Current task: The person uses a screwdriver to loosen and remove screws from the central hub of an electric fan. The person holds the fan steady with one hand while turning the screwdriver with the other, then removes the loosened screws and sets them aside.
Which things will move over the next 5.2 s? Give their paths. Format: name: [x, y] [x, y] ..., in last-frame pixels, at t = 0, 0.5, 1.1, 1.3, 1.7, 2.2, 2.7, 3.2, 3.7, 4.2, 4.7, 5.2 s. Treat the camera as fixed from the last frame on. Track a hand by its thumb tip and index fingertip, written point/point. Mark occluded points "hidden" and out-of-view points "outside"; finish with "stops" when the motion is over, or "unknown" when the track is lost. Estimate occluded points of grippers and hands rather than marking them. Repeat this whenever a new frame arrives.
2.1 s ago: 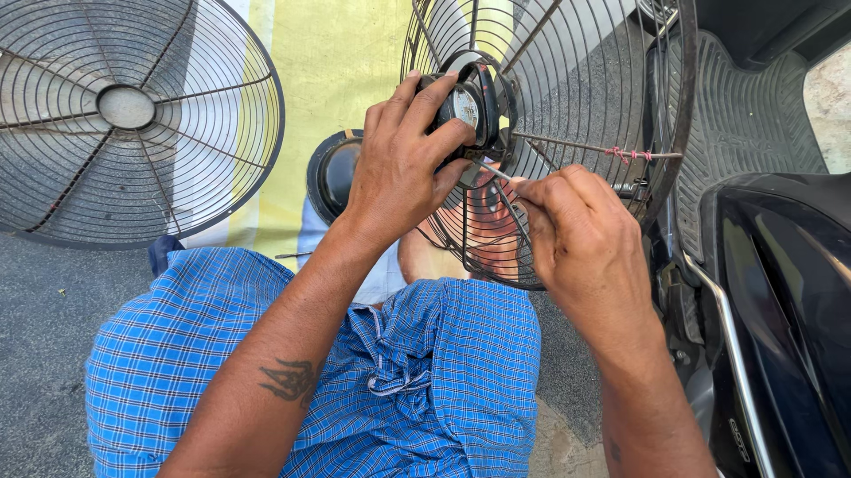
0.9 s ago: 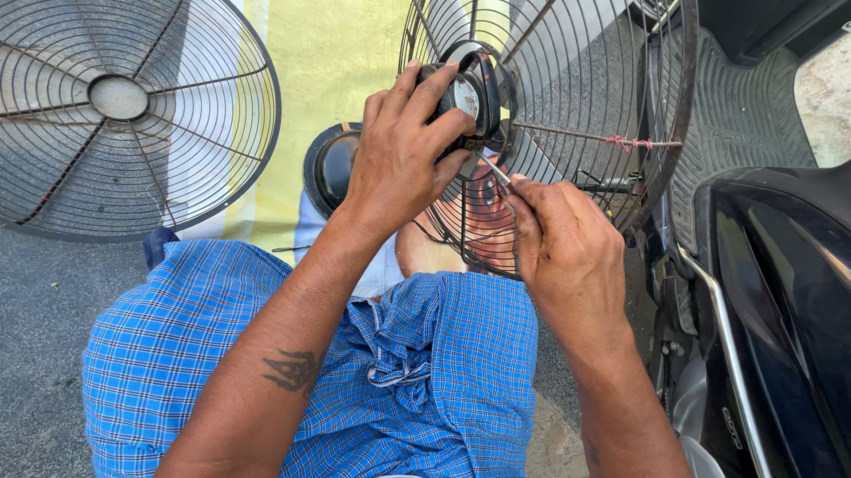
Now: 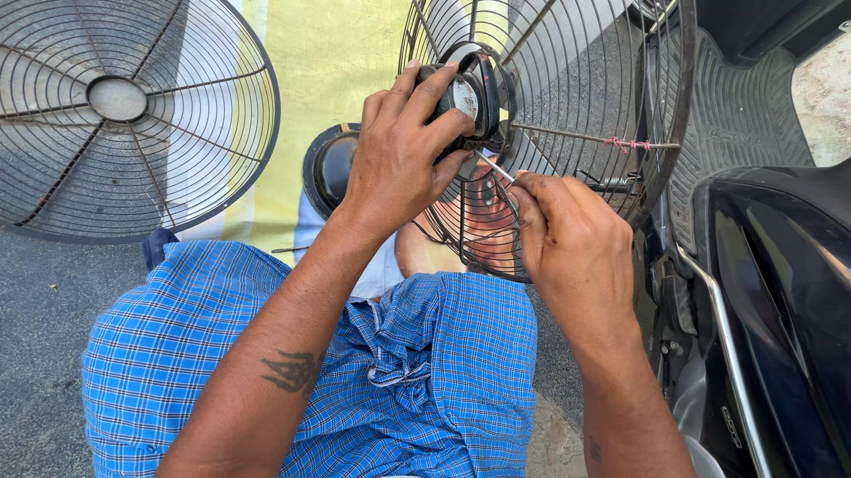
screwdriver with dark red handle: [516, 183] [512, 187] [528, 201] [525, 200] [522, 199] [523, 199] [535, 190] [534, 190] [524, 192] [523, 190] [530, 191] [532, 193]
right hand: [517, 196]/[522, 179] [511, 212]/[511, 191] [520, 207]/[537, 198] [512, 213]/[530, 200] [514, 212]/[526, 200] [518, 230]/[517, 200] [531, 204]/[548, 195] [528, 202]/[544, 177] [524, 204]/[534, 198] [521, 216]/[527, 194] [532, 208]/[543, 177] [523, 203]/[541, 182]

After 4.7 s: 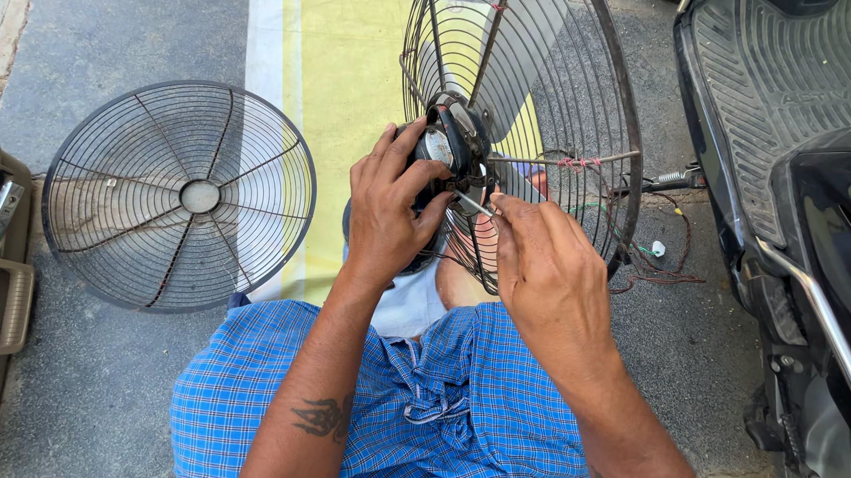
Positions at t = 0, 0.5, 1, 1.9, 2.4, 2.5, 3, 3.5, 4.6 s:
left hand: [447, 202]/[440, 174] [447, 202]/[440, 174] [444, 201]/[438, 175] [443, 201]/[437, 175] [450, 201]/[434, 171] [455, 206]/[441, 185] [458, 204]/[455, 200] [459, 210]/[444, 183] [447, 201]/[435, 189]
right hand: [501, 232]/[503, 200] [485, 230]/[494, 207] [488, 232]/[500, 219] [483, 244]/[482, 227] [480, 244]/[478, 225] [481, 246]/[478, 225] [474, 244]/[500, 211] [493, 234]/[501, 224] [487, 250]/[478, 225]

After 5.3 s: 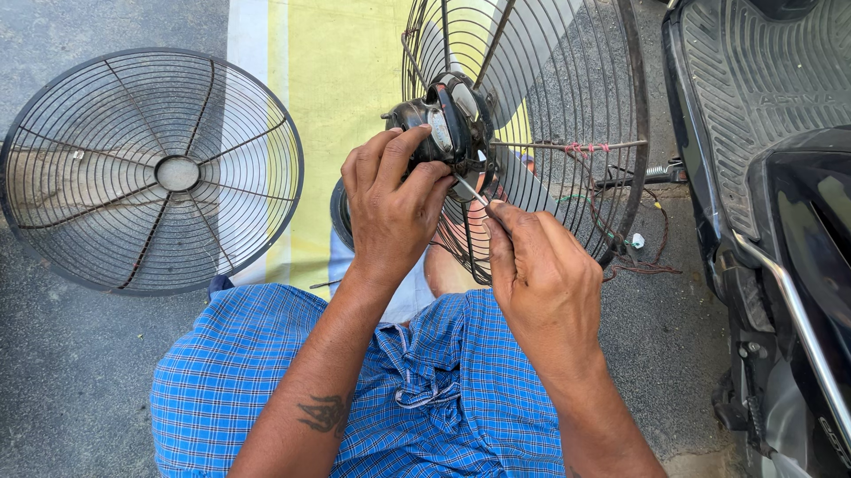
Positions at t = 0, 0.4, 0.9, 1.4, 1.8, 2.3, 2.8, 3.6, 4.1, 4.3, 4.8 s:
right hand: [490, 230]/[497, 209] [488, 232]/[496, 210] [491, 231]/[491, 211] [491, 229]/[493, 208] [495, 224]/[499, 203] [490, 221]/[508, 188] [502, 232]/[509, 209] [507, 229]/[510, 201] [498, 221]/[507, 199] [497, 222]/[502, 202] [490, 223]/[494, 199]

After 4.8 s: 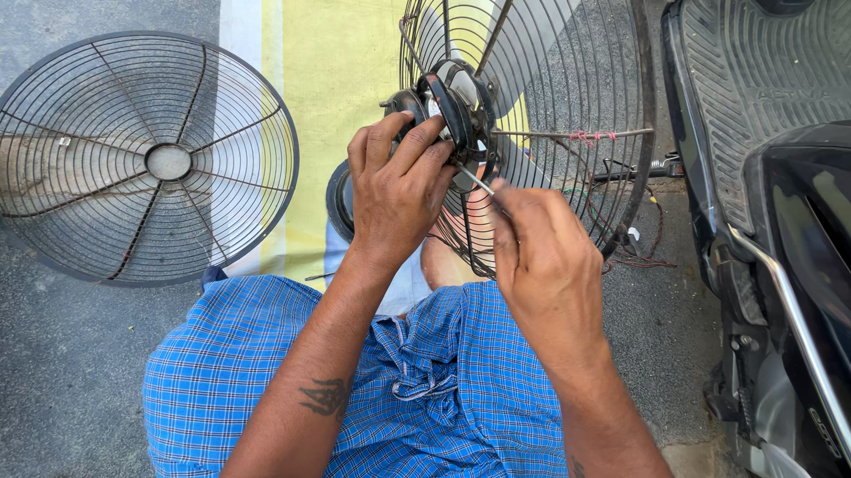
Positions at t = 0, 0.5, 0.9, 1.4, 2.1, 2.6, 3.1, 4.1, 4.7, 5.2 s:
screwdriver with dark red handle: [496, 198] [498, 198] [496, 198] [493, 195] [504, 205] [495, 199] [496, 199] [508, 212] [496, 207] [497, 201]
right hand: [494, 214]/[499, 189] [509, 202]/[518, 192] [501, 205]/[511, 196] [501, 223]/[496, 197] [509, 217]/[521, 202] [506, 219]/[511, 196] [504, 223]/[508, 198] [511, 233]/[525, 221] [500, 231]/[516, 218] [505, 222]/[512, 203]

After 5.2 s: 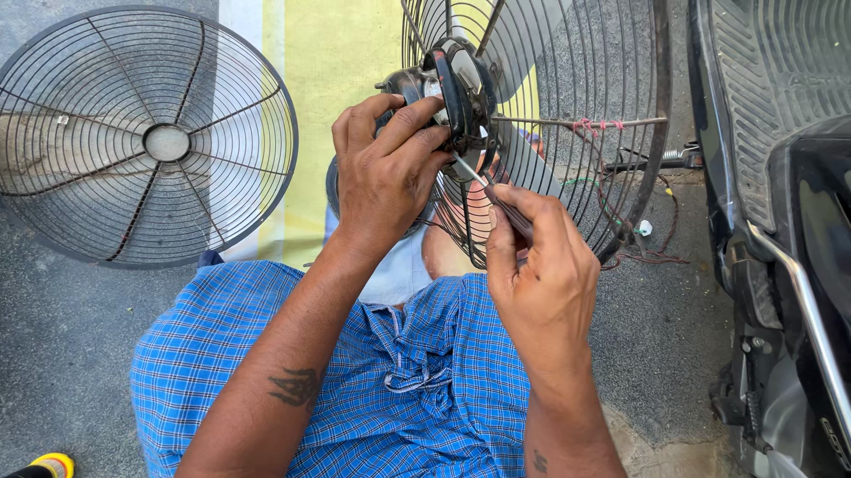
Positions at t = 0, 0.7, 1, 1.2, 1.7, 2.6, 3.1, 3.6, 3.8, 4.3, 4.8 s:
left hand: [448, 157]/[440, 132] [444, 155]/[441, 130] [442, 155]/[439, 129] [442, 153]/[438, 129] [444, 154]/[440, 128] [441, 152]/[441, 128] [440, 151]/[439, 125] [452, 161]/[454, 151] [453, 161]/[455, 149] [455, 166]/[453, 146] [451, 154]/[440, 131]
right hand: [499, 215]/[507, 194] [493, 192]/[504, 178] [485, 197]/[491, 180] [481, 206]/[482, 186] [497, 195]/[504, 183] [482, 199]/[487, 186] [490, 211]/[483, 182] [478, 203]/[487, 175] [479, 213]/[519, 177] [502, 201]/[511, 191] [498, 208]/[507, 192]

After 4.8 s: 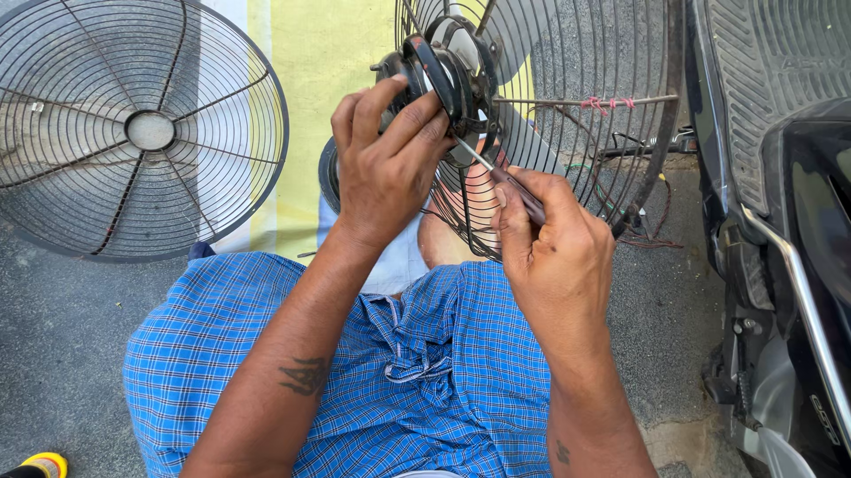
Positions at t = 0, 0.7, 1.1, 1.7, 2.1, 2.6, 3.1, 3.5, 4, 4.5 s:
left hand: [453, 140]/[442, 115] [446, 140]/[447, 118] [434, 132]/[441, 116] [436, 132]/[443, 116] [435, 133]/[443, 116] [435, 132]/[445, 115] [435, 132]/[443, 116] [437, 133]/[443, 115] [436, 138]/[450, 119] [448, 144]/[456, 133]
right hand: [505, 193]/[514, 177] [496, 188]/[511, 160] [499, 205]/[501, 183] [495, 208]/[498, 185] [491, 202]/[509, 174] [493, 204]/[497, 180] [489, 198]/[497, 178] [492, 199]/[500, 180] [490, 195]/[499, 179] [489, 203]/[513, 170]

